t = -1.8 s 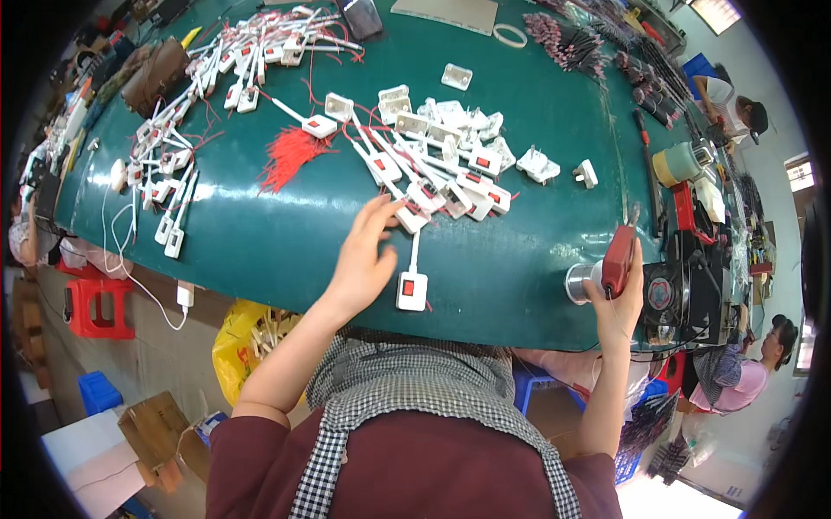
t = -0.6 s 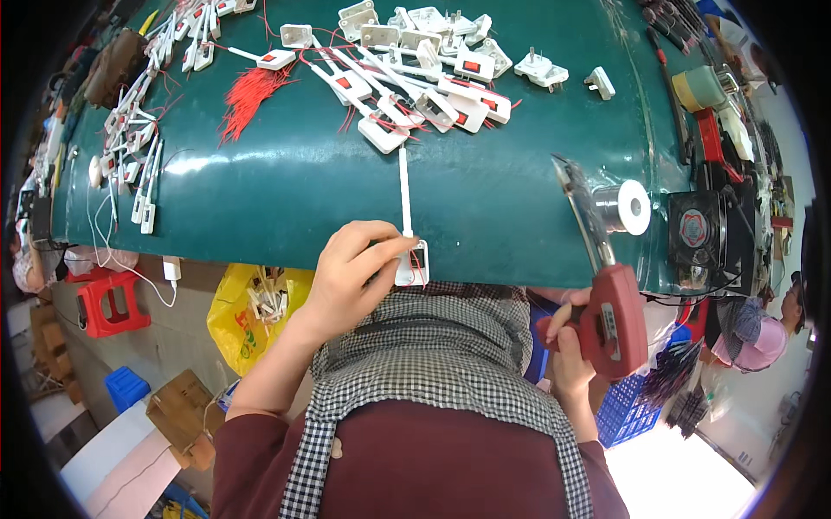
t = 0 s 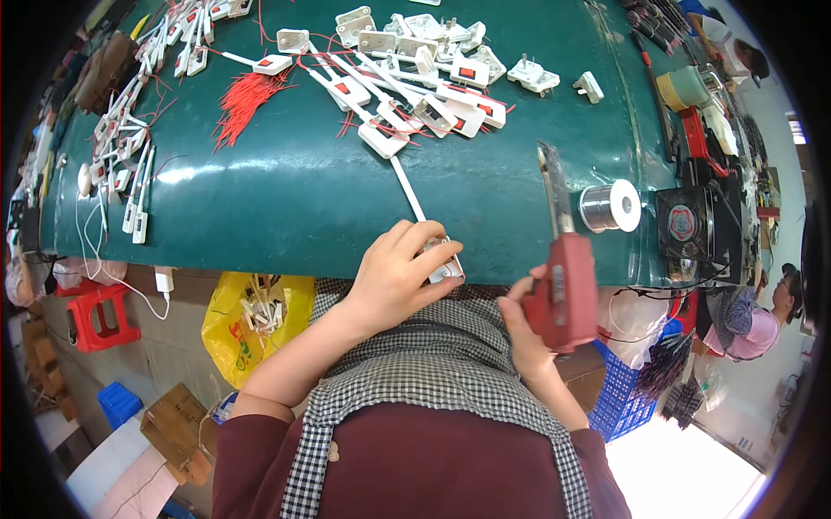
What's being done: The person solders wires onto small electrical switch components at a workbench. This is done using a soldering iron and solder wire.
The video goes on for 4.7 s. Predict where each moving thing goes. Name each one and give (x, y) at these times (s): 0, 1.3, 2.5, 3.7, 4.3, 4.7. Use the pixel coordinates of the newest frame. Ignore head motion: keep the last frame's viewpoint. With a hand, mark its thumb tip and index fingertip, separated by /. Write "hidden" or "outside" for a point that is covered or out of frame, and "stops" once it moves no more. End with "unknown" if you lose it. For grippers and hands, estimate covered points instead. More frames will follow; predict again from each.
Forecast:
red soldering gun: (567, 266) (515, 236) (530, 254) (563, 295) (575, 364) (572, 362)
white switch housing with stem: (444, 263) (456, 250) (452, 259) (449, 274) (458, 282) (458, 282)
left hand: (443, 274)/(452, 250) (423, 269)/(441, 260) (427, 288)/(429, 281) (429, 276)/(436, 267) (445, 292)/(442, 285) (442, 294)/(443, 287)
right hand: (493, 299)/(535, 260) (474, 265)/(535, 223) (471, 283)/(541, 237) (514, 323)/(538, 286) (557, 402)/(551, 377) (561, 404)/(547, 373)

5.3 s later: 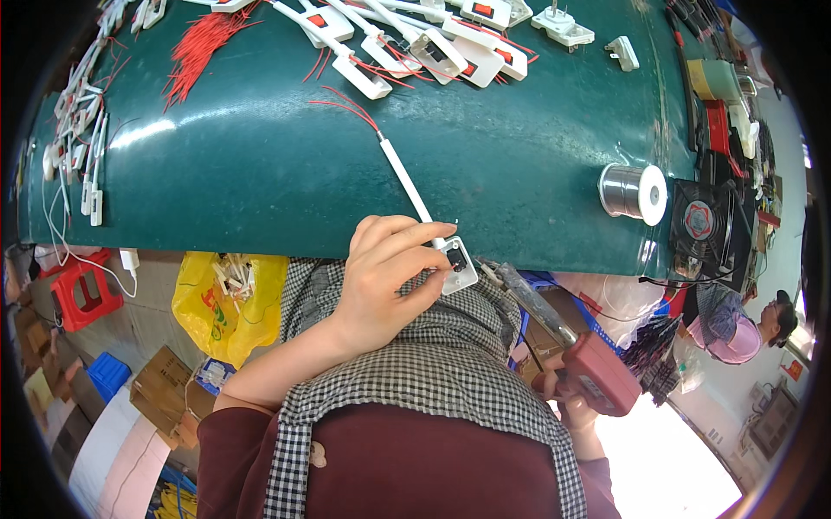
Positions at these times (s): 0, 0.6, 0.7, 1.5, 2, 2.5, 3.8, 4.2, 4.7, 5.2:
red soldering gun: (584, 358) (599, 329) (603, 328) (600, 323) (586, 327) (568, 333) (639, 320) (647, 318) (640, 319) (609, 331)
white switch housing with stem: (454, 265) (440, 224) (440, 224) (440, 224) (440, 224) (445, 223) (528, 217) (558, 195) stops
white switch housing with stem: (362, 77) (362, 77) (362, 77) (362, 77) (362, 77) (362, 77) (362, 77) (374, 82) (418, 206) (411, 211)
short red wire: hidden hidden hidden (261, 98) (346, 163) (428, 240) hidden (557, 232) stops
left hand: (437, 275)/(436, 270) (392, 208)/(396, 191) (285, 112)/(284, 97) (245, 96)/(236, 88) (330, 170)/(328, 161) (427, 234)/(428, 232) (509, 253)/(516, 233) (362, 102)/(373, 85) (419, 249)/(435, 232) (399, 225)/(400, 221)
right hand: (568, 406)/(557, 345) (589, 380)/(582, 317) (590, 378)/(584, 316) (594, 375)/(582, 309) (572, 386)/(567, 314) (550, 384)/(545, 316) (617, 369)/(618, 308) (629, 369)/(624, 312) (617, 373)/(611, 308) (591, 384)/(572, 320)

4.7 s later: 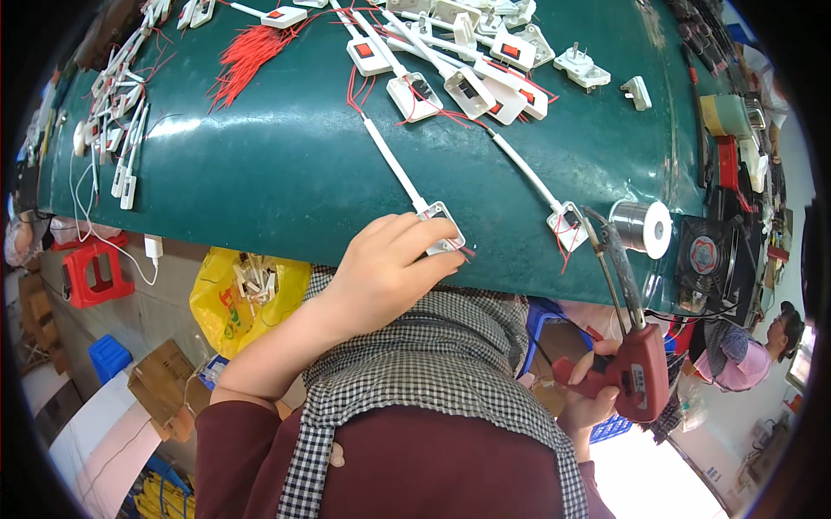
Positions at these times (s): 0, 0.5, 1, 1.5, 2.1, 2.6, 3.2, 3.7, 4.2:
red soldering gun: (639, 345) (609, 355) (564, 343) (560, 342) (576, 343) (588, 341) (596, 341) (574, 345) (576, 345)
white switch housing with stem: (440, 228) (433, 232) (424, 237) stops
short red wire: hidden hidden hidden hidden hidden hidden hidden (277, 79) (396, 258)
left hand: (438, 268)/(454, 253) (421, 244)/(422, 241) (410, 245)/(407, 240) (416, 250)/(412, 243) (418, 251)/(416, 244) (432, 294)/(443, 280) (263, 82)/(256, 63) (266, 93)/(268, 82) (405, 256)/(405, 254)
right hand: (614, 395)/(613, 336) (589, 403)/(575, 345) (541, 399)/(555, 324) (525, 394)/(548, 334) (561, 398)/(556, 332) (573, 397)/(561, 331) (580, 396)/(567, 333) (553, 396)/(554, 326) (553, 399)/(556, 322)

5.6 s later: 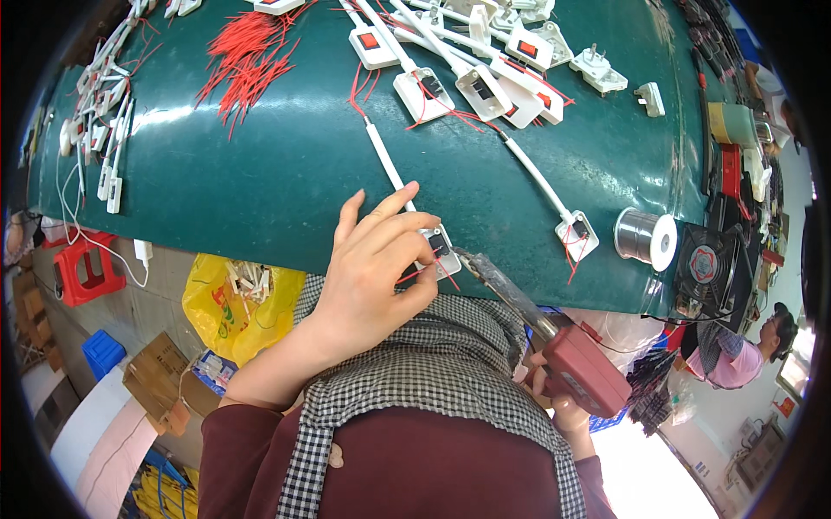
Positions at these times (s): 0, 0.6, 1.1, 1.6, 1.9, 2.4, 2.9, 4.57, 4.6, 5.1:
red soldering gun: (569, 349) (557, 344) (574, 339) (641, 380) (639, 448) (683, 360) (676, 366) (474, 78) stops
white switch housing with stem: (438, 252) (438, 251) (439, 250) (443, 254) (556, 246) (614, 220) stops
short red wire: (409, 276) (428, 262) (428, 261) (412, 281) (533, 261) (593, 230) (614, 248) stops
left hand: (417, 266)/(414, 267) (419, 257)/(417, 256) (418, 256)/(415, 255) (394, 234)/(424, 218) (494, 215)/(529, 200) (556, 188)/(593, 163) (416, 114)/(455, 80) (380, 19)/(381, 18) (379, 20)/(379, 20) (388, 25)/(386, 26)
right hand: (549, 406)/(563, 329) (531, 399)/(550, 330) (561, 394)/(561, 316) (603, 417)/(614, 355) (614, 457)/(626, 424) (669, 362)/(674, 360) (657, 387)/(669, 354) (486, 130)/(488, 53) (484, 131)/(488, 54) (472, 132)/(499, 57)

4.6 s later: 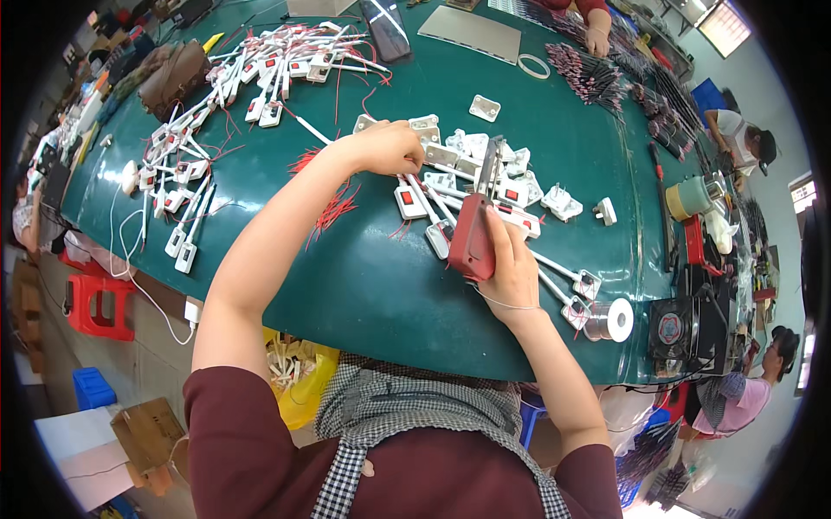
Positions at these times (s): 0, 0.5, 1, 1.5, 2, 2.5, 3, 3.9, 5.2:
red soldering gun: (474, 223) (473, 224) (599, 271) (602, 308) (615, 329) (607, 359) (598, 400) (558, 421) (562, 417)
white switch housing with stem: hidden hidden (486, 270) (479, 251) (318, 197) (204, 250) stops
white switch housing with stem: (440, 240) (440, 240) (440, 240) (440, 240) (440, 240) (444, 239) (451, 338) (458, 346) (458, 349)
left hand: (410, 172)/(409, 171) (416, 177)/(415, 177) (427, 178)/(431, 178) (459, 228)/(464, 219) (265, 201)/(284, 187) (402, 242)/(436, 222) (442, 359)/(466, 345) (445, 350)/(445, 344) (446, 355)/(448, 348)
right hand: (481, 260)/(483, 208) (473, 261)/(489, 209) (558, 292)/(623, 266) (566, 320)/(629, 304) (572, 340)/(636, 323) (562, 370)/(629, 355) (559, 407)/(607, 390) (534, 455)/(541, 413) (547, 455)/(552, 411)

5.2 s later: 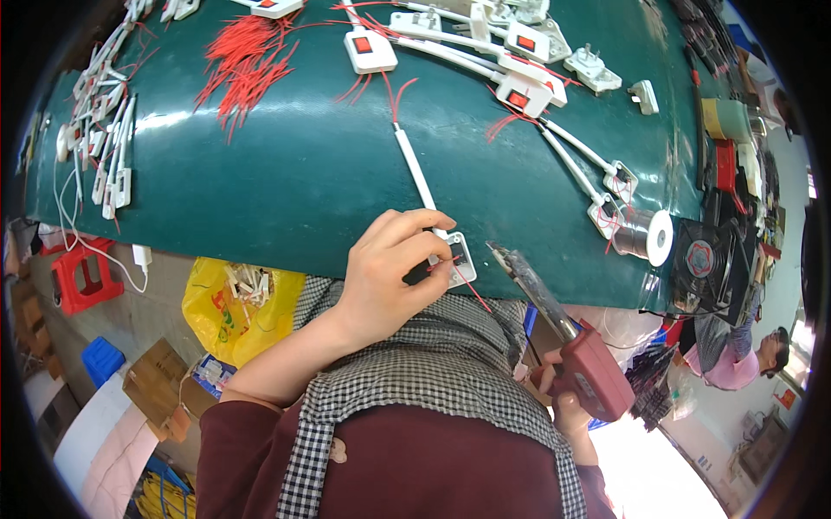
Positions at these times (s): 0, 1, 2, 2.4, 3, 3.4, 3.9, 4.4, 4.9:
red soldering gun: (580, 354) (595, 346) (564, 360) (560, 362) (581, 358) (663, 343) (654, 343) (647, 346) (629, 350)
white switch housing with stem: (454, 259) (457, 259) (462, 258) (462, 259) (462, 261) (584, 223) (588, 212) stops
white switch housing with stem: (370, 51) (370, 51) (370, 51) (370, 51) (370, 51) (370, 51) (358, 44) (424, 226) (426, 230)
short red wire: hidden (363, 140) (437, 271) (438, 272) (436, 277) (573, 240) (577, 237) (577, 237) hidden
left hand: (438, 265)/(441, 257) (359, 137)/(360, 130) (448, 270)/(446, 267) (449, 270)/(448, 268) (448, 273)/(449, 266) (552, 252)/(580, 216) (359, 59)/(333, 19) (416, 278)/(434, 232) (424, 234)/(426, 223)
right hand: (559, 405)/(567, 340) (576, 393)/(573, 332) (534, 395)/(560, 341) (532, 396)/(553, 347) (552, 403)/(560, 343) (641, 380)/(652, 328) (636, 371)/(644, 327) (627, 379)/(636, 329) (601, 396)/(599, 332)

